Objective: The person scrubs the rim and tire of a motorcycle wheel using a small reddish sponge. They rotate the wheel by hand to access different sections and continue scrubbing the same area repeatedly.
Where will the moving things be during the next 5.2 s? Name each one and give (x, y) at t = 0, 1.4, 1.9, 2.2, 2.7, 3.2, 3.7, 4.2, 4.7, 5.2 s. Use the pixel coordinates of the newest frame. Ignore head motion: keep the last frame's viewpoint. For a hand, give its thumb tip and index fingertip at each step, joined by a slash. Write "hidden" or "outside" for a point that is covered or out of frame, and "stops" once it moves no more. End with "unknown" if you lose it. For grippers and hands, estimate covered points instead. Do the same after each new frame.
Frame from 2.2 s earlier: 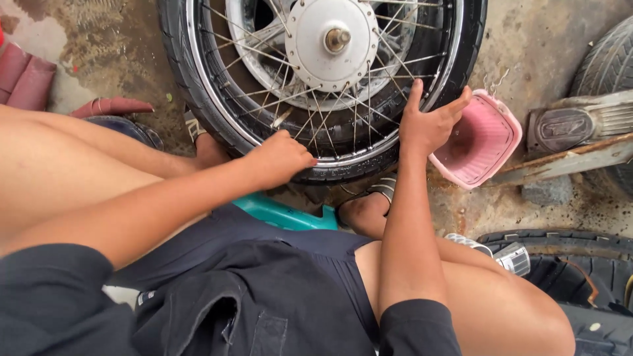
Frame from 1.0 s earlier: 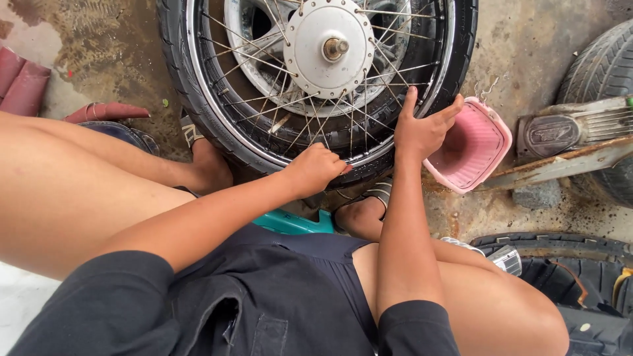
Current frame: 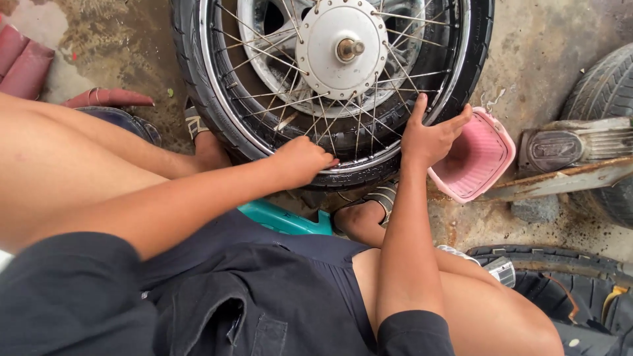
small reddish scrubbing sponge: (333, 162) (330, 164) (323, 165) (348, 163) (338, 164) (334, 165) (325, 165) (329, 167) (344, 168) (350, 168)
left hand: (321, 167)/(321, 165) (326, 169)/(321, 168) (318, 166)/(311, 165) (342, 168)/(338, 168) (329, 166)/(328, 164) (329, 165)/(324, 164) (316, 163)/(316, 164) (319, 166)/(318, 168) (336, 170)/(332, 171) (345, 170)/(340, 170)

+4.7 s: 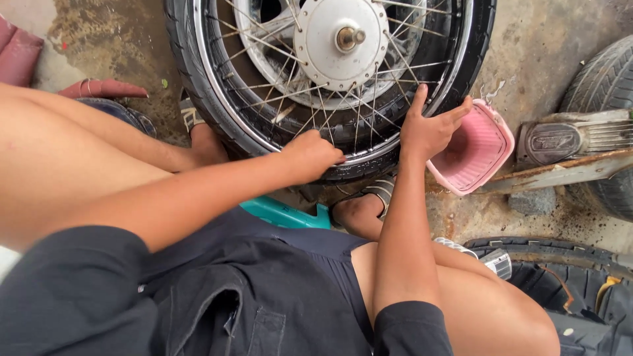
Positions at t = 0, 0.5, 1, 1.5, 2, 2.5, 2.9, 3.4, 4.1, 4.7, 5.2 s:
small reddish scrubbing sponge: (341, 160) (348, 160) (338, 157) (328, 159) (322, 160) (324, 163) (325, 169) (334, 160) (336, 163) (283, 151) (294, 138)
left hand: (333, 162)/(330, 163) (343, 162)/(338, 162) (333, 158)/(327, 158) (323, 160)/(316, 161) (320, 159)/(311, 159) (315, 163)/(313, 162) (325, 169)/(310, 171) (321, 171)/(329, 164) (331, 170)/(330, 159) (277, 157)/(268, 155) (283, 142)/(284, 138)

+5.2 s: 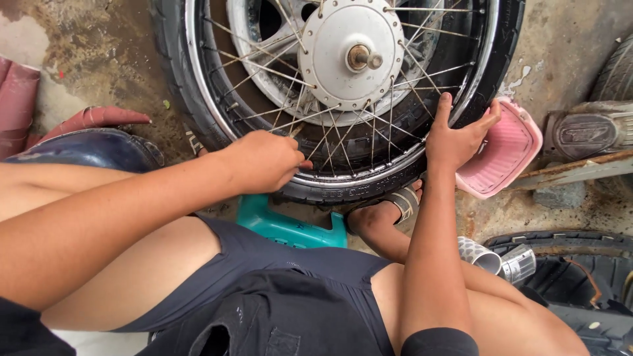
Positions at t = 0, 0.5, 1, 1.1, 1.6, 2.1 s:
small reddish scrubbing sponge: (306, 165) (337, 182) (438, 106) (471, 93) (494, 143) (552, 68)
left hand: (294, 171)/(294, 166) (324, 185)/(324, 182) (437, 113)/(453, 108) (468, 103)/(495, 93) (517, 120)/(521, 118) (533, 69)/(501, 53)
right hand: (444, 92)/(496, 97) (485, 31)/(521, 20) (506, 28)/outside (515, 72)/(525, 31) (509, 138)/(521, 134) (565, 115)/(575, 30)

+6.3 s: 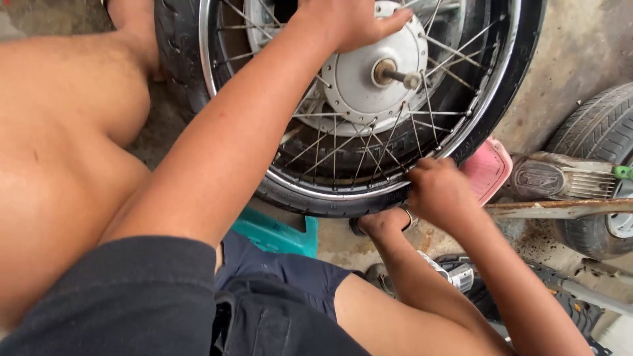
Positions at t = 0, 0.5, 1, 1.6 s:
right hand: (419, 191)/(411, 181) (412, 196)/(411, 191) (427, 181)/(416, 172) (441, 176)/(438, 172)

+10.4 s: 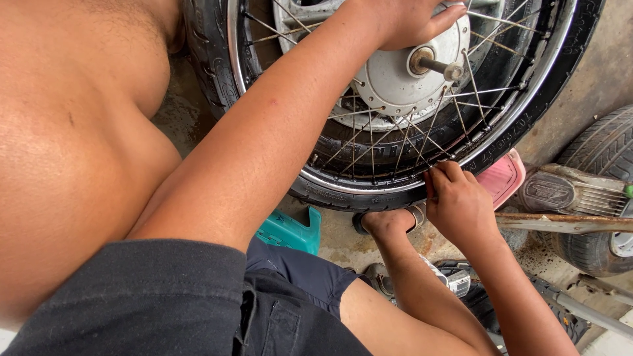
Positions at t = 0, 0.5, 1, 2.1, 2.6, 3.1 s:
right hand: (426, 180)/(430, 173) (447, 173)/(448, 162) (469, 170)/(460, 153) (437, 196)/(418, 177) (440, 191)/(425, 174) (453, 182)/(436, 162)

